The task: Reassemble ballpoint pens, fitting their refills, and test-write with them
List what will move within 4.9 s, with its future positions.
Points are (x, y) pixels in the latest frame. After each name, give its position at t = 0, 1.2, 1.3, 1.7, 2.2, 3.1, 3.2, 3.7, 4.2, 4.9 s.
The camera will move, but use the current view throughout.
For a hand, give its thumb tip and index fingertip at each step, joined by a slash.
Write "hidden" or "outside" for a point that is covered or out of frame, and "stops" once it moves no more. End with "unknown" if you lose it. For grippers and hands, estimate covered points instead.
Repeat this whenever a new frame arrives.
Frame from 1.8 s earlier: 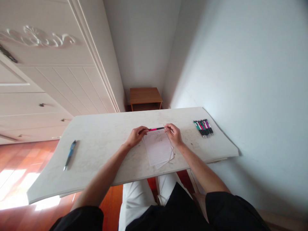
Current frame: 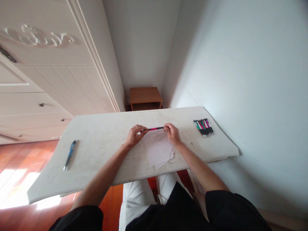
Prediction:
pink ballpoint pen with black grip: (154, 129) (155, 129) (155, 128) (154, 126) (152, 128) (151, 132) (150, 133) (154, 129) (159, 129) (164, 127)
left hand: (148, 131)/(148, 130) (149, 131)/(149, 130) (149, 132)/(149, 128) (145, 126)/(145, 124) (141, 124)/(144, 124) (149, 121)/(149, 128) (149, 120)/(148, 128) (150, 118)/(152, 123) (144, 118)/(144, 122) (147, 122)/(147, 125)
right hand: (165, 127)/(164, 128) (165, 127)/(164, 129) (166, 126)/(165, 128) (165, 126)/(164, 129) (162, 131)/(161, 134) (153, 124)/(150, 125) (151, 124)/(149, 125) (155, 124)/(152, 122) (161, 117)/(155, 121) (164, 116)/(163, 119)

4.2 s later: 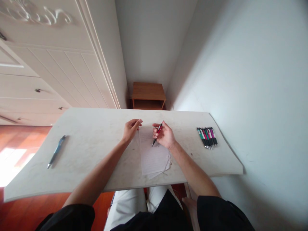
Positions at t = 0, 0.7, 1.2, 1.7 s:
pink ballpoint pen with black grip: (157, 134) (164, 133) stops
right hand: (162, 121)/(155, 125) (165, 120)/(164, 124) (167, 121)/(164, 123) (167, 122)/(162, 121)

